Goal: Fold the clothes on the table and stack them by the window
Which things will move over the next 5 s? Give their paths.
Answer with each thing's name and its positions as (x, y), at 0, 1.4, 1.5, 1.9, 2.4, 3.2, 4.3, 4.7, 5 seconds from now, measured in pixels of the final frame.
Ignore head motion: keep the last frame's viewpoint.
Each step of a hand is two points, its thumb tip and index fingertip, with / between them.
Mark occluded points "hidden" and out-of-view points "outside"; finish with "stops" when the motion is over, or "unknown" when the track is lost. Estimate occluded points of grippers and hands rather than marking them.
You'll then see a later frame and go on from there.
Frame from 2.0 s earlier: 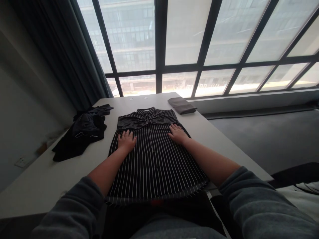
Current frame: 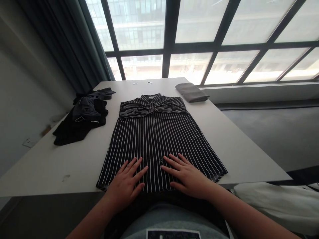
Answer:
black shirt with white stripes: (155, 135) (151, 138) (152, 144) (142, 142) (144, 141) (155, 133) (162, 141) (163, 133) (167, 128)
left hand: (143, 182)/(148, 166) (101, 178)/(100, 182) (100, 178)/(101, 173) (100, 179)/(103, 182) (98, 176)/(100, 176) (137, 183)/(145, 178) (125, 199)/(133, 192) (134, 189)/(132, 196) (150, 171)/(152, 160)
right hand: (171, 185)/(160, 167) (117, 117)/(119, 113) (116, 115)/(118, 111) (118, 114)/(120, 109) (122, 109)/(121, 104) (144, 110)/(146, 103) (140, 126)/(138, 120) (139, 143)/(136, 134) (154, 146)/(149, 134)

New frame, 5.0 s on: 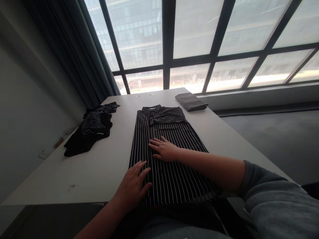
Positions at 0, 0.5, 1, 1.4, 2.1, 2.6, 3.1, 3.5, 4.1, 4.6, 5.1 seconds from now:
black shirt with white stripes: (162, 136) (162, 136) (162, 136) (162, 134) (155, 140) (154, 139) (155, 140) (155, 140) (156, 141) (156, 142) (156, 145)
left hand: (147, 182)/(150, 170) (154, 181)/(160, 168) (210, 176)/(220, 176) (217, 168)/(220, 170) (180, 174)/(181, 171) (174, 185)/(172, 183) (156, 190)/(162, 176) (145, 199)/(154, 186) (146, 198)/(150, 200) (120, 198)/(137, 193) (124, 195)/(133, 189)
right hand: (153, 156)/(148, 144) (195, 127)/(191, 124) (192, 123)/(187, 122) (178, 112)/(176, 111) (157, 111)/(159, 109) (155, 118)/(157, 114) (167, 167)/(158, 158) (177, 195)/(169, 185) (179, 195)/(175, 192) (209, 198)/(187, 186) (206, 193)/(190, 188)

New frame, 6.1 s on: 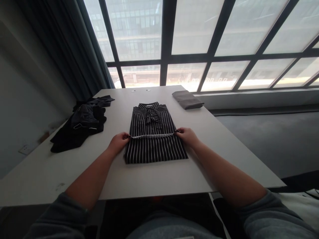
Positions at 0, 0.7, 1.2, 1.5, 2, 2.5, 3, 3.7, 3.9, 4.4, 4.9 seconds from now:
left hand: (131, 138)/(130, 137) (143, 151)/(144, 143) (128, 158)/(127, 146) (130, 164)/(132, 149) (130, 162)/(132, 154) (129, 159)/(128, 160) (129, 151)/(129, 147) (139, 136)/(136, 129) (139, 134)/(137, 128) (134, 118)/(135, 116) (140, 109)/(140, 106)
right hand: (175, 132)/(175, 132) (161, 147)/(158, 137) (178, 145)/(177, 138) (183, 153)/(180, 145) (184, 151)/(182, 149) (186, 154)/(182, 153) (183, 149)/(181, 143) (169, 135)/(170, 127) (168, 136)/(167, 129) (168, 118)/(167, 115) (163, 107)/(162, 107)

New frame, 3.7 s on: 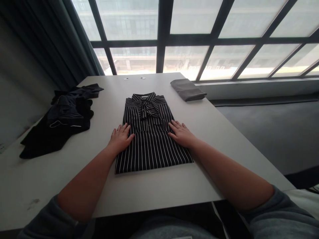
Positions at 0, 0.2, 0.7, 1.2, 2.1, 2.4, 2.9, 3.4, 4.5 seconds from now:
black shirt with white stripes: (150, 132) (150, 132) (150, 132) (150, 135) (150, 135) (150, 134) (149, 129) (150, 125) (151, 138)
left hand: (133, 134)/(129, 126) (133, 132)/(131, 125) (127, 113)/(128, 110) (133, 101)/(133, 97) (132, 95)/(134, 94) (132, 95)/(134, 94) (132, 91)/(133, 88) (131, 95)/(131, 91) (126, 117)/(129, 118)
right hand: (168, 133)/(168, 123) (166, 134)/(165, 125) (167, 113)/(165, 108) (160, 99)/(159, 99) (161, 90)/(158, 94) (161, 90)/(158, 94) (163, 85)/(158, 90) (165, 89)/(163, 88) (174, 114)/(167, 111)

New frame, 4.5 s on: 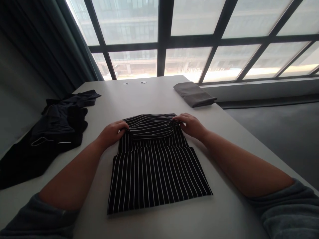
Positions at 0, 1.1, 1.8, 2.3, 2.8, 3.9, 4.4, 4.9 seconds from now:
left hand: (124, 130)/(128, 131) (129, 121)/(127, 119) (126, 118)/(126, 117) (145, 131)/(147, 121) (144, 137)/(147, 133) (143, 134)/(147, 127) (137, 127)/(136, 120) (129, 124)/(128, 118)
right hand: (182, 124)/(172, 122) (174, 114)/(173, 113) (171, 111)/(171, 112) (160, 128)/(155, 119) (161, 125)/(158, 124) (164, 130)/(165, 132) (164, 124)/(163, 116) (181, 111)/(175, 110)

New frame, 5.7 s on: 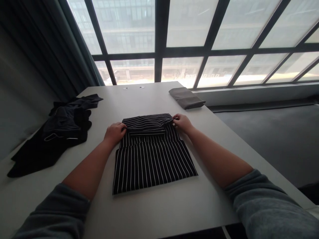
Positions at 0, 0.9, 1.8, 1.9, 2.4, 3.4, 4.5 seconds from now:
black shirt with white stripes: (151, 150) (151, 151) (151, 151) (151, 151) (151, 151) (154, 172) (152, 153)
left hand: (125, 129)/(126, 128) (120, 132)/(122, 131) (140, 130)/(143, 122) (140, 130)/(142, 123) (136, 173)/(143, 154) (104, 216)/(112, 212) (141, 139)/(142, 133)
right hand: (174, 121)/(172, 119) (175, 126)/(172, 125) (161, 126)/(158, 119) (162, 126)/(159, 119) (172, 159)/(163, 145) (208, 201)/(199, 197) (157, 140)/(155, 131)

